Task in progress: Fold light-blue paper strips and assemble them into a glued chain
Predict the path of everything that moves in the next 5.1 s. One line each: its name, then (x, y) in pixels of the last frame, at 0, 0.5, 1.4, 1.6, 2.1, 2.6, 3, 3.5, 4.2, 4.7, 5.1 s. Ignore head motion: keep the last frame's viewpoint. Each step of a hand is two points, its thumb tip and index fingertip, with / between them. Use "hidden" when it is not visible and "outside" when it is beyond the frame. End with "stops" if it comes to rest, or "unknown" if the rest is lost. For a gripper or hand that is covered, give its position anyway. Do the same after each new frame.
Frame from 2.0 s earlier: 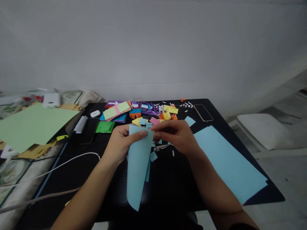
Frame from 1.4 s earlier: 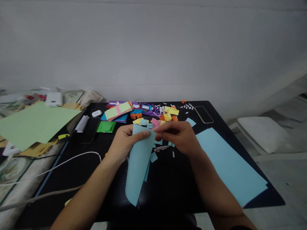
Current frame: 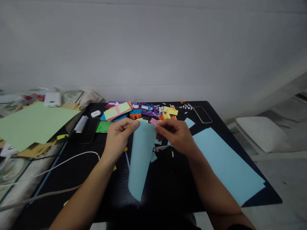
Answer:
light-blue folded paper sheet: (141, 158) (143, 157) (145, 130) (147, 146) (151, 148) (154, 146) (155, 146) (155, 147) (152, 148) (151, 171) (163, 177)
left hand: (139, 122)/(138, 127) (146, 125)/(143, 130) (128, 118)/(125, 122) (137, 128)/(134, 132) (139, 126)/(137, 131) (146, 132)/(143, 136) (146, 132)/(144, 135) (145, 130)/(143, 135) (140, 128)/(139, 129) (135, 152)/(134, 154) (143, 169)/(142, 173)
right hand: (153, 127)/(155, 132) (155, 127)/(156, 129) (166, 130)/(168, 129) (154, 143)/(151, 136) (148, 133)/(151, 129) (150, 127)/(151, 130) (150, 128)/(152, 130) (152, 125)/(155, 131) (150, 126)/(153, 130) (161, 168)/(163, 173) (178, 164)/(176, 166)

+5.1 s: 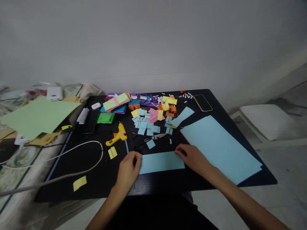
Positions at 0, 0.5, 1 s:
left hand: (141, 154)/(141, 159) (145, 172)/(159, 158) (148, 172)/(158, 159)
right hand: (175, 150)/(174, 152) (169, 163)/(160, 160) (169, 163)/(163, 158)

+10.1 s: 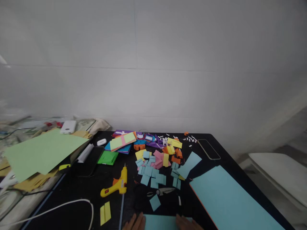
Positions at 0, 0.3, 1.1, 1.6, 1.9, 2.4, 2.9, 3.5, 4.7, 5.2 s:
light-blue folded paper sheet: hidden outside outside (160, 223) (159, 223) (164, 219) (164, 212) outside outside outside

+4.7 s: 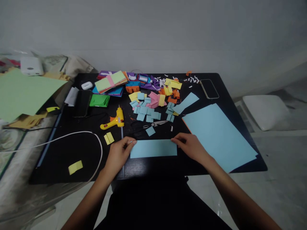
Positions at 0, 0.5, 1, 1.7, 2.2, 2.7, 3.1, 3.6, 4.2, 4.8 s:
light-blue folded paper sheet: (153, 148) (154, 146) (154, 146) (148, 148) (150, 147) (155, 148) (153, 151) (154, 153) (151, 153) (158, 153)
left hand: (135, 141)/(135, 140) (147, 155)/(154, 145) (148, 154)/(151, 143) (142, 154)/(145, 142) (142, 154)/(144, 142) (141, 154)/(143, 144) (146, 149)/(146, 148) (145, 143)/(144, 143) (124, 143)/(125, 143) (153, 160)/(157, 150)
right hand: (171, 138)/(173, 141) (159, 150)/(152, 144) (163, 150)/(157, 143) (149, 140)/(148, 142) (157, 137)/(160, 143) (173, 136)/(176, 143) (158, 148)/(157, 148) (158, 150)/(158, 150) (160, 152)/(159, 150) (168, 162)/(163, 153)

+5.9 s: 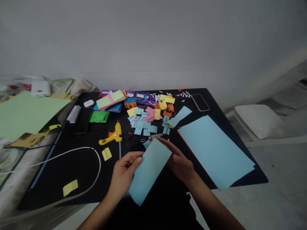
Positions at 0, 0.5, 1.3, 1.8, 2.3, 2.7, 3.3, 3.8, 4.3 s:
light-blue folded paper sheet: (150, 170) (144, 174) (155, 173) (153, 172) (154, 173) (154, 176) (155, 178) (160, 166) (157, 167)
left hand: (142, 157)/(144, 155) (142, 156)/(143, 159) (139, 150)/(137, 138) (147, 145)/(147, 147) (149, 143)/(149, 146) (150, 140)/(149, 144) (149, 141)/(149, 143) (148, 147)/(153, 139) (154, 167)/(153, 150)
right hand: (172, 148)/(155, 139) (150, 158)/(152, 138) (152, 146)/(151, 141) (149, 147)/(149, 145) (150, 144)/(149, 145) (151, 141)/(150, 142) (154, 142)/(154, 143) (163, 154)/(155, 147) (162, 162)/(158, 148)

